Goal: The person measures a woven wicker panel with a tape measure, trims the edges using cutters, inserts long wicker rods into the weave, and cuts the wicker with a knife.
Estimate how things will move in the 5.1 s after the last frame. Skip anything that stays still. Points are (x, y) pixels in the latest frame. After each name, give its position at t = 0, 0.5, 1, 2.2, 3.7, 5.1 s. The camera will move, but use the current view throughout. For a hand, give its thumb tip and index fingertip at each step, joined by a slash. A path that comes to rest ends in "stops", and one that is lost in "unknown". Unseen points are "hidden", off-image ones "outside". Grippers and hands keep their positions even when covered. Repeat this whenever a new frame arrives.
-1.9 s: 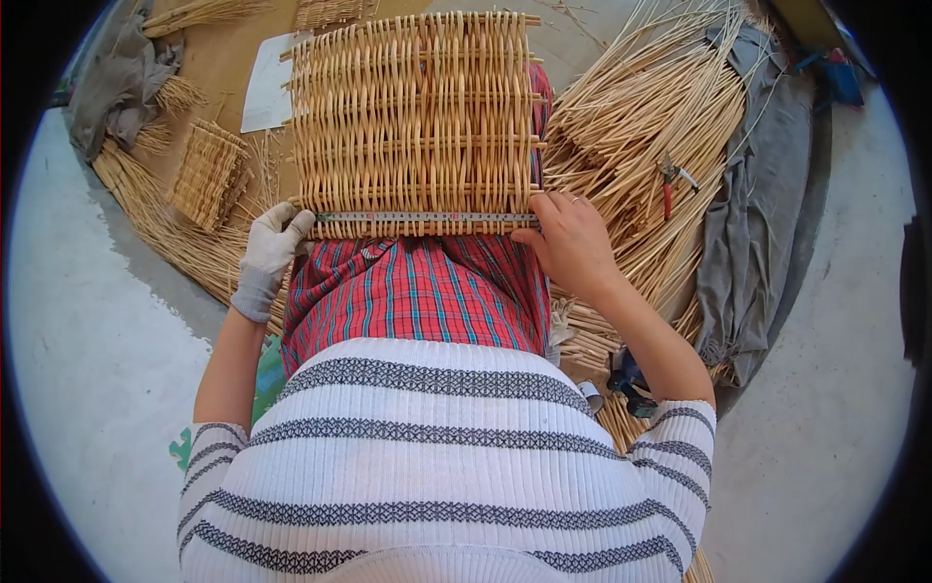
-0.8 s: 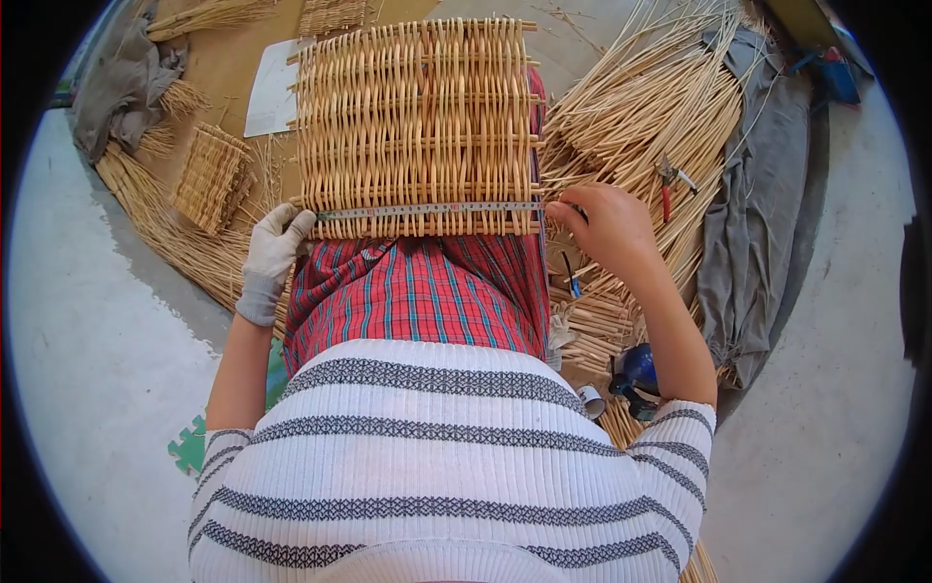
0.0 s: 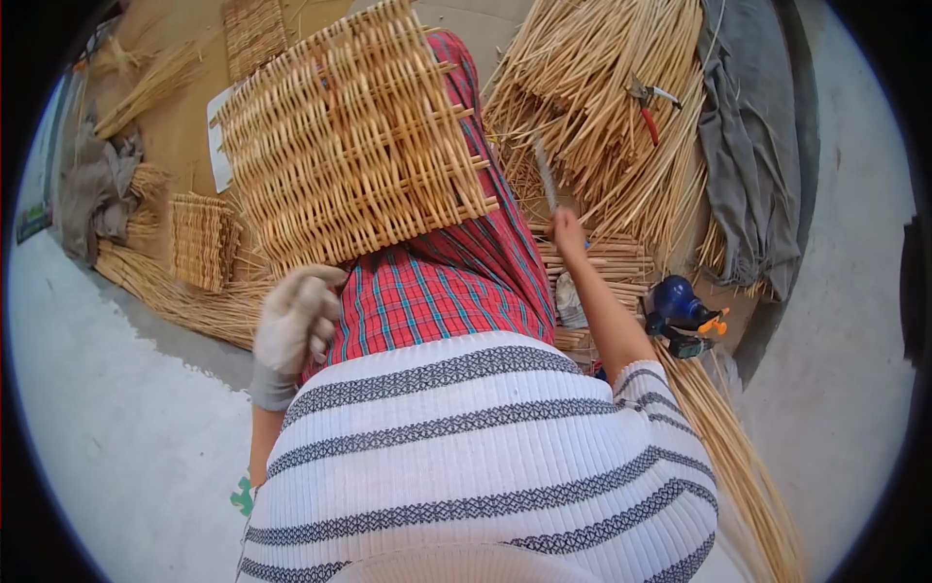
woven wicker panel: (349, 143) (352, 132) (354, 138) (206, 100) (214, 104) (287, 88)
metal measuring tape strip: (546, 178) (562, 211) hidden hidden hidden hidden
red-handled cutters: (647, 105) (647, 105) (640, 103) (414, 193) (378, 99) (408, 45)
left hand: (310, 276)/(327, 275) (322, 245)/(342, 248) (341, 249)/(365, 268) (192, 221)/(195, 183) (196, 215)/(200, 197) (264, 201)/(287, 164)
right hand: (553, 208)/(550, 219) (565, 221)/(569, 220) (630, 108)/(649, 99) (418, 192)/(424, 161) (377, 116)/(401, 107) (391, 67)/(422, 61)

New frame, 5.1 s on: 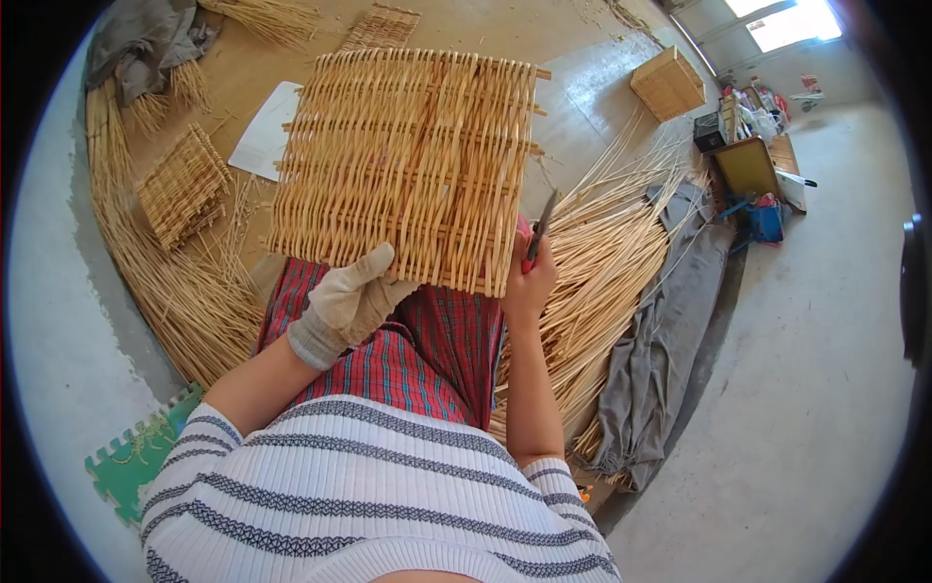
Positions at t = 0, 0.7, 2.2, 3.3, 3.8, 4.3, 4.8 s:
woven wicker panel: (405, 166) (426, 187) (423, 214) (382, 188) (381, 186) (353, 189) (389, 183)
red-handled cutters: (537, 238) (543, 228) (529, 231) (517, 273) (514, 274) (523, 299) (521, 303)
left hand: (377, 250)/(407, 239) (396, 269)/(427, 254) (464, 402)/(482, 393) (526, 249)/(538, 218) (524, 249)/(535, 216) (369, 97)/(364, 80) (453, 309)/(480, 267)
right hand: (507, 234)/(518, 240) (521, 226)/(530, 225) (516, 230)/(516, 241) (508, 275)/(516, 280) (507, 278)/(518, 288) (505, 296)/(497, 303) (505, 302)/(504, 309)

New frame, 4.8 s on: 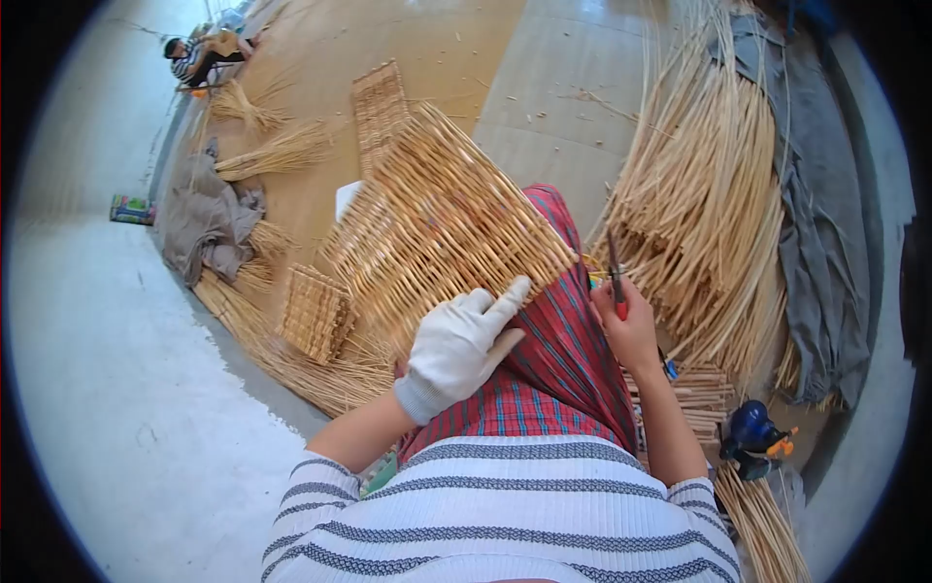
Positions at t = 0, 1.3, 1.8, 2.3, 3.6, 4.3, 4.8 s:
woven wicker panel: (437, 236) (434, 251) (436, 249) (386, 209) (394, 186) (414, 183) (433, 195)
red-handled cutters: (616, 280) (592, 266) (614, 263) (607, 290) (555, 278) (553, 260) (554, 228)
left hand: (514, 340)/(517, 288) (563, 243)/(560, 201) (569, 253)/(554, 192) (335, 304)/(328, 266) (394, 292)/(411, 269) (412, 301)/(427, 266) (431, 307)/(446, 272)
right hand: (595, 290)/(603, 294) (578, 276)/(603, 261) (593, 271)/(610, 272) (578, 301)/(581, 301) (523, 286)/(548, 277) (522, 271)/(532, 256) (522, 242)/(539, 211)

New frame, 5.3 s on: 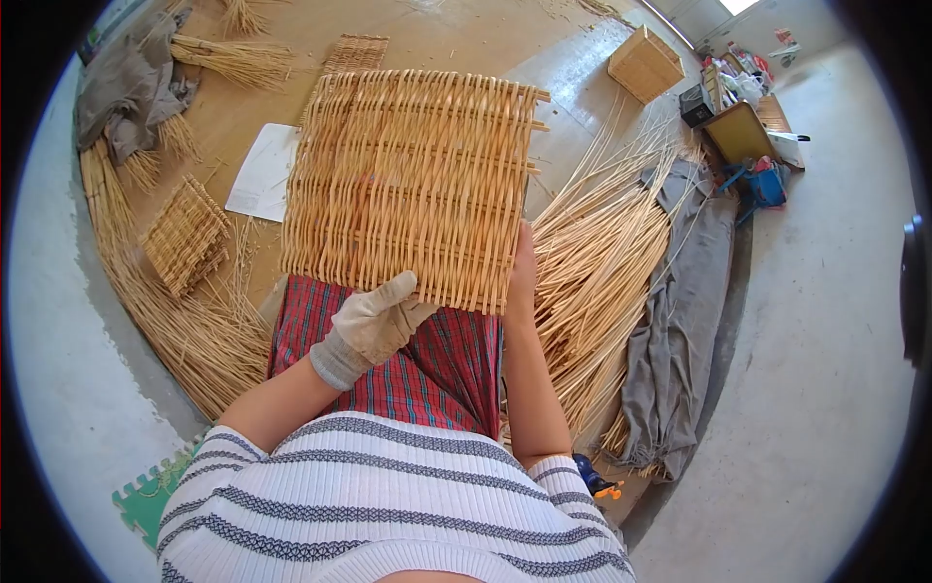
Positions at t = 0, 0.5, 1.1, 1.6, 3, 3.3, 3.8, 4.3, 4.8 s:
woven wicker panel: (411, 187) (409, 199) (420, 209) (430, 215) (385, 230) (395, 228) (407, 227) (413, 227) (415, 230)
red-handled cutters: (524, 211) (528, 226) (536, 221) hidden (525, 279) (501, 311) stops
left hand: (403, 274)/(425, 250) (403, 280)/(424, 262) (417, 300)/(439, 285) (420, 307)/(441, 287) (507, 282)/(504, 248) (499, 280)/(498, 249) (500, 280)/(503, 251) stops
right hand: (485, 235)/(503, 217) (505, 225)/(512, 237) (519, 219)/(533, 223) (516, 205)/(517, 197) (505, 292)/(508, 297) (485, 305)/(496, 314) (477, 309)/(495, 309) (479, 312)/(495, 310) (487, 312)/(500, 315)

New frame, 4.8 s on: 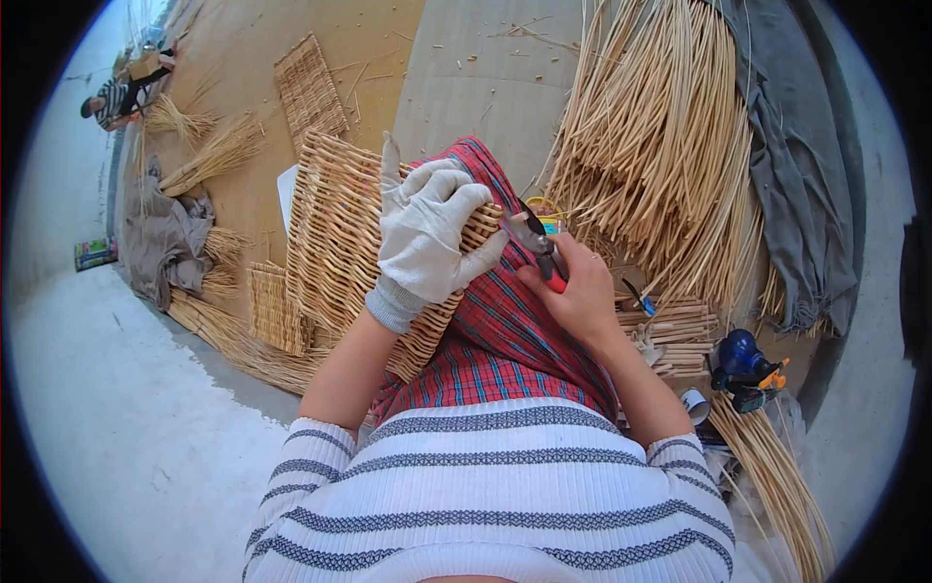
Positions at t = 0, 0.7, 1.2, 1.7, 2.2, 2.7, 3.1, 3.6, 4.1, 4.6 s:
woven wicker panel: (370, 248) (370, 249) (369, 255) (383, 283) (317, 243) (359, 238) (352, 247) (351, 236) (351, 240) (347, 245)
red-handled cutters: (539, 248) (538, 248) (559, 241) (561, 234) (616, 235) (596, 244) (535, 255) (527, 248) (529, 250) (543, 252)
left hand: (501, 235)/(486, 197) (500, 234)/(488, 196) (507, 243)/(489, 195) (438, 190)/(412, 128) (194, 265)/(185, 240) (454, 295)/(465, 256) (487, 240)/(466, 183) (482, 232)/(471, 190) stops
right hand: (518, 268)/(549, 252) (516, 271)/(544, 251) (539, 261)/(571, 231) (547, 256)/(585, 220) (588, 240)/(591, 239) (570, 258)/(579, 254) (517, 272)/(548, 248) (509, 268)/(536, 241) (513, 263)/(546, 251) (515, 272)/(552, 251)

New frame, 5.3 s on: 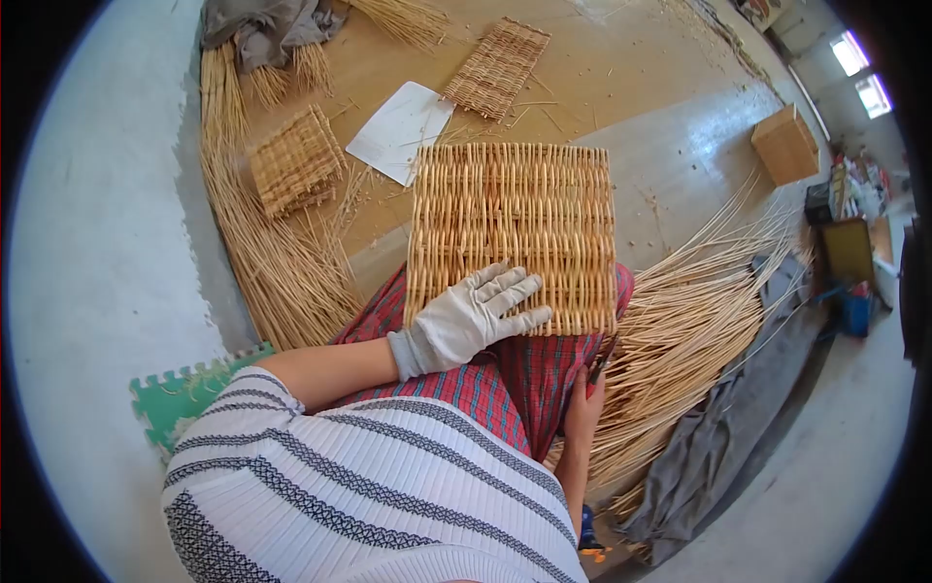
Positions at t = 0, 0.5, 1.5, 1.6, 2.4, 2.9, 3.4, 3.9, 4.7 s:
woven wicker panel: (513, 236) (457, 222) (326, 211) (324, 215) (316, 198) (334, 61) (532, 308) (542, 307) (545, 306)
red-handled cutters: (599, 364) (592, 360) hidden hidden (551, 431) stops
long wicker rod: hidden hidden hidden hidden hidden hidden (656, 376) (685, 365) (744, 330)
left hand: (502, 324)/(546, 308) (435, 272)/(461, 241) (295, 214)/(284, 199) (287, 214)/(278, 201) (282, 194)/(273, 177) outside (554, 209)/(554, 191) (575, 242)/(564, 211) (597, 254)/(577, 228)
right hand: (583, 367)/(583, 371) (591, 367)/(597, 360) (613, 386)/(614, 387) (610, 396)/(606, 394) (531, 425)/(553, 431) (545, 414)/(552, 425) (625, 384)/(635, 385) (672, 378)/(668, 374) (707, 313)/(706, 313)

